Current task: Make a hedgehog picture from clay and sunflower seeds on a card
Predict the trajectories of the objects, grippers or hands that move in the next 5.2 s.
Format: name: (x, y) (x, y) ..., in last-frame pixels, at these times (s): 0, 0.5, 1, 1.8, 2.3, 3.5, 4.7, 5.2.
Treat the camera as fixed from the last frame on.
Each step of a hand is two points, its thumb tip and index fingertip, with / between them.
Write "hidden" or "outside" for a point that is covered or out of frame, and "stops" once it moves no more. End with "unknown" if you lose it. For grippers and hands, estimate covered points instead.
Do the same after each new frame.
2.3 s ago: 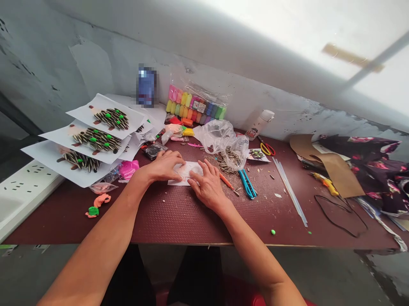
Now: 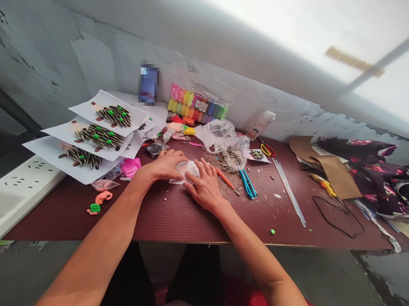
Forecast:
right hand: (184, 183)/(184, 174) (194, 179)/(194, 172) (194, 182)/(192, 175) (197, 180)/(197, 173) (199, 177)/(198, 169) (197, 182)/(197, 176) (195, 181)/(193, 175) (193, 183)/(192, 173)

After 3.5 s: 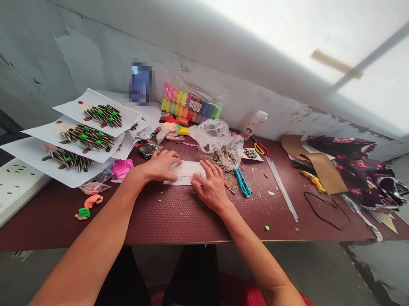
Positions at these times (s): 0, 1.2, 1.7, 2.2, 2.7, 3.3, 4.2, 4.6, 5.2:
right hand: (192, 181)/(192, 176) (190, 181)/(188, 175) (188, 183)/(187, 173) (192, 181)/(192, 174) (196, 178)/(197, 171) (195, 180)/(195, 176) (197, 179)/(195, 176) (199, 177)/(196, 177) (190, 178)/(191, 172)

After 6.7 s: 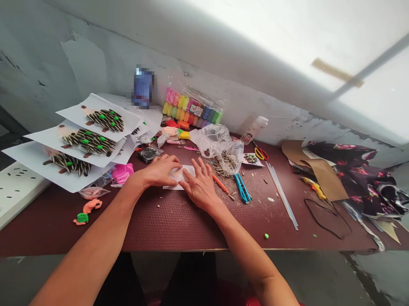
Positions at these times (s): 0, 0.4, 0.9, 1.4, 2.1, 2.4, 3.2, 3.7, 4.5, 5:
left hand: (175, 183)/(182, 171) (175, 182)/(182, 169) (175, 182)/(182, 170) (176, 175)/(182, 166) (175, 163)/(176, 165) (176, 163)/(177, 165) (175, 163)/(178, 167) (175, 169)/(178, 167) (170, 175)/(178, 168) (170, 175)/(177, 168)
right hand: (180, 181)/(182, 171) (184, 182)/(183, 173) (182, 179)/(183, 172) (184, 179)/(184, 171) (188, 175)/(187, 167) (184, 179)/(184, 171) (179, 175)/(179, 170) (186, 180)/(186, 172) (191, 176)/(190, 171) (192, 176)/(191, 171)

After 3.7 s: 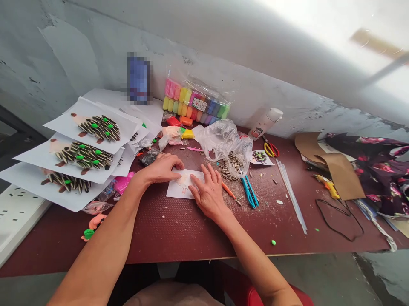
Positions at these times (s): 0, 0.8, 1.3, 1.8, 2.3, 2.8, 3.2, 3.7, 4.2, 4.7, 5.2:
left hand: (178, 175)/(182, 170) (174, 182)/(181, 172) (174, 182)/(181, 172) (174, 182)/(181, 172) (174, 182)/(181, 172) (174, 182)/(181, 172) (174, 182)/(181, 172) (173, 182)/(181, 171) (174, 181)/(181, 171) (174, 182)/(181, 171) (167, 155)/(174, 148)
right hand: (190, 186)/(190, 176) (195, 182)/(194, 176) (196, 181)/(195, 175) (199, 181)/(197, 174) (200, 182)/(200, 174) (205, 185)/(203, 178) (202, 189)/(201, 179) (194, 192)/(193, 179) (186, 186)/(187, 175) (185, 194)/(184, 184) (194, 180)/(192, 173)

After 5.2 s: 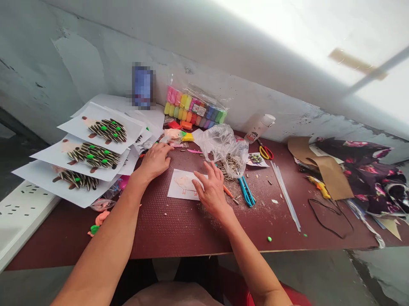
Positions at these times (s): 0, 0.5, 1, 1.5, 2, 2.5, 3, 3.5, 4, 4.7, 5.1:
small plastic packet of white clay: hidden hidden hidden (178, 145) (191, 168) (189, 173) (189, 170) (188, 169) (189, 169) (175, 155) (171, 154)
left hand: (168, 156)/(175, 150) (163, 159)/(170, 153) (168, 153)/(173, 147) (178, 149)/(184, 148) (194, 163)/(198, 166) (198, 166)/(198, 167) (192, 177)/(194, 171) (196, 173)/(198, 167) (195, 172)/(197, 165) (173, 156)/(178, 150) (179, 167)/(185, 168)
right hand: (194, 179)/(192, 173) (198, 172)/(193, 168) (199, 173)/(194, 167) (201, 171)/(195, 163) (197, 171)/(197, 167) (195, 172)/(195, 171) (200, 169)/(195, 172) (191, 177)/(190, 171) (194, 176)/(194, 178) (204, 178)/(197, 178) (198, 177)/(194, 178)

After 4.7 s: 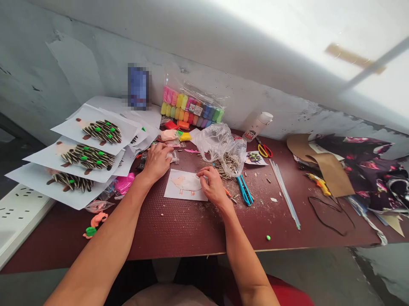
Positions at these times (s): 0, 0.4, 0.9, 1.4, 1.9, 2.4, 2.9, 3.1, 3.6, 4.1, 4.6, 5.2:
left hand: (170, 156)/(175, 150) (176, 167)/(182, 167) (174, 171)/(180, 173) stops
right hand: (201, 177)/(195, 178) (195, 177)/(192, 178) (195, 175)/(192, 177) (195, 174)/(192, 175) (199, 179)/(190, 174) (201, 179)/(193, 176) (202, 181)/(194, 176) (201, 181)/(194, 177) (204, 181)/(197, 180) (196, 182)/(190, 178) (204, 182)/(194, 175) (200, 188)/(191, 179)

